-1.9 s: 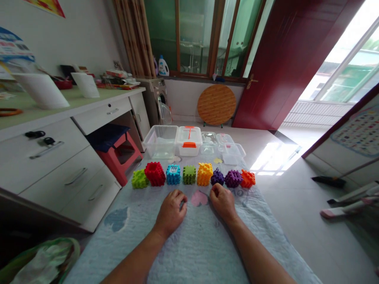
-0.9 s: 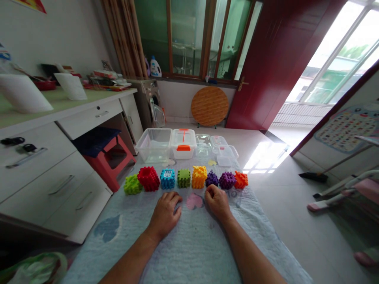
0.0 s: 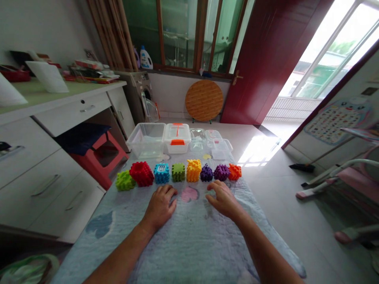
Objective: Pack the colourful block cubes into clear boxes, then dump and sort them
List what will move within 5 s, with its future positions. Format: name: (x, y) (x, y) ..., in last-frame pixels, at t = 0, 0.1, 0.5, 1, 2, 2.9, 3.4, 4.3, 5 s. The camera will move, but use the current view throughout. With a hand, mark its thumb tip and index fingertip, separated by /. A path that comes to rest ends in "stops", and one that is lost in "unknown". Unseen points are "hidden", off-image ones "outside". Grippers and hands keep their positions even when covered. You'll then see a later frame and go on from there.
small clear square tub: (221, 148) (221, 148) (221, 148) (221, 148) (219, 146) (229, 154) (199, 202) stops
left hand: (175, 199)/(178, 196) (175, 199)/(178, 196) (175, 198)/(178, 195) (178, 198)/(181, 195) (183, 195)/(187, 195) (181, 194)/(183, 196) (182, 189)/(186, 187) (186, 219)/(190, 184) (192, 227)/(194, 186)
right hand: (208, 196)/(207, 192) (214, 195)/(214, 190) (216, 194)/(216, 187) (216, 193)/(216, 187) (222, 156)/(218, 156) (239, 168)/(234, 166) (207, 214)/(200, 219) (233, 179)/(231, 158) (234, 175)/(231, 164)

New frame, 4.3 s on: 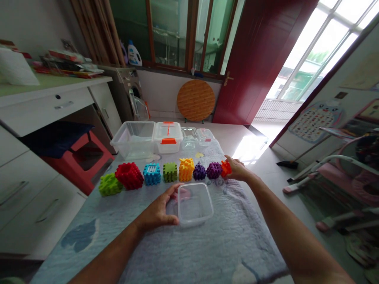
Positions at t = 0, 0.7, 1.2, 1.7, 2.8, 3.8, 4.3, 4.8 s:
orange waffle block stack: (226, 166) (227, 167) (207, 186) hidden (188, 211) (194, 211) stops
orange waffle block stack: (225, 174) (225, 174) (225, 174) (225, 174) (225, 174) (225, 171) (228, 171) (195, 200)
left hand: (177, 222)/(182, 185) (184, 230)/(187, 187) (186, 231)/(188, 190) (185, 231)/(188, 187) (188, 230)/(190, 188) (186, 229)/(187, 189) (186, 230)/(187, 190) (188, 232)/(187, 187)
right hand: (225, 177)/(223, 157) (227, 174)/(223, 162) (209, 196)/(199, 176) unknown

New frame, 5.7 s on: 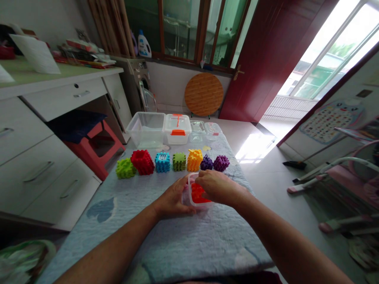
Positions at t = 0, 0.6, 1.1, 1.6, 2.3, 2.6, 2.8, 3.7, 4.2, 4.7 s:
small clear square tub: (201, 192) (203, 191) (206, 190) (249, 164) (236, 141) (233, 143) (232, 144) (223, 141) stops
orange waffle block stack: (198, 189) (229, 145) stops
left hand: (197, 214)/(198, 176) (197, 214)/(197, 176) (197, 211)/(196, 174) (185, 182)/(186, 174) (181, 183)/(182, 177) stops
right hand: (203, 190)/(200, 187) (219, 179)/(214, 178) (217, 192)/(217, 184) (254, 169)/(251, 162) (243, 145)/(240, 141) (240, 148)/(237, 144) (239, 148)/(237, 145) (217, 134)/(214, 128) (213, 133)/(211, 126) (214, 132)/(214, 131)

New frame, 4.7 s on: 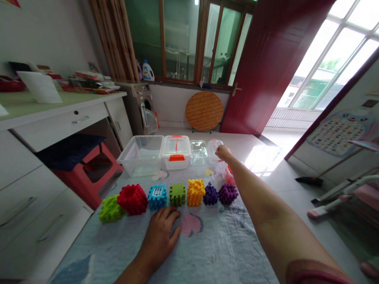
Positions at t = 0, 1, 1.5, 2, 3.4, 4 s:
clear box with pink latches: (216, 151) (214, 247) (203, 251) (197, 251) (194, 251) (194, 256)
clear lid with handle: (216, 146) (214, 240) (203, 243) (197, 243) (195, 243) (194, 249)
left hand: (179, 225)/(181, 216) (176, 217)/(179, 227) (186, 233)/(183, 226) (175, 236)/(175, 233) (168, 236)/(175, 223) (164, 241)/(172, 214)
right hand: (217, 153)/(217, 152) (220, 232)/(215, 233) (228, 222)/(223, 217) (217, 231)/(212, 221) (218, 231)/(213, 220) (218, 233)/(215, 229)

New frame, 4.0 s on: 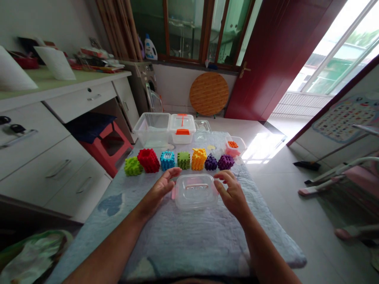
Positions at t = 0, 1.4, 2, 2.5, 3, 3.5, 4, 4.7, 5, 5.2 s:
clear lid with handle: (196, 188) (239, 197) stops
purple waffle block stack: (226, 160) (226, 160) (224, 160) (224, 160) (226, 158) (198, 190) (194, 196) (201, 201) (202, 201) (204, 202)
left hand: (174, 181)/(179, 170) (181, 193)/(182, 172) (181, 193)/(182, 171) (181, 218)/(183, 172) (180, 207)/(181, 172) (175, 185)/(178, 170) (181, 182)/(180, 170) (184, 178)/(181, 168) (186, 176)/(184, 167) (187, 178)/(186, 170)
right hand: (215, 181)/(213, 180) (239, 179)/(234, 167) (229, 166)/(221, 153) (227, 167)/(220, 154) (228, 165)/(221, 150) (202, 197)/(191, 189) (195, 197)/(191, 195) (202, 201)/(200, 203) (201, 202)/(198, 201) (202, 195)/(196, 194)

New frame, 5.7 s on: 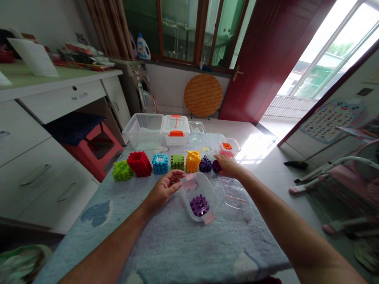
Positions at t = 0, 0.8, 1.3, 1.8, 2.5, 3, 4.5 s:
purple waffle block stack: (217, 166) (214, 167) (189, 192) (189, 194) (189, 195) (189, 199) (189, 199)
left hand: (183, 182)/(183, 174) (182, 185)/(183, 177) (184, 188)/(184, 178) (184, 188)/(184, 179) (184, 188)/(184, 179) (183, 189)/(184, 179) (180, 190)/(177, 183)
right hand: (221, 172)/(213, 158) (217, 178)/(207, 159) (189, 187)/(183, 181) (193, 191)/(192, 188) (193, 194)/(183, 190) (207, 214)/(203, 219) (235, 213)/(231, 188)

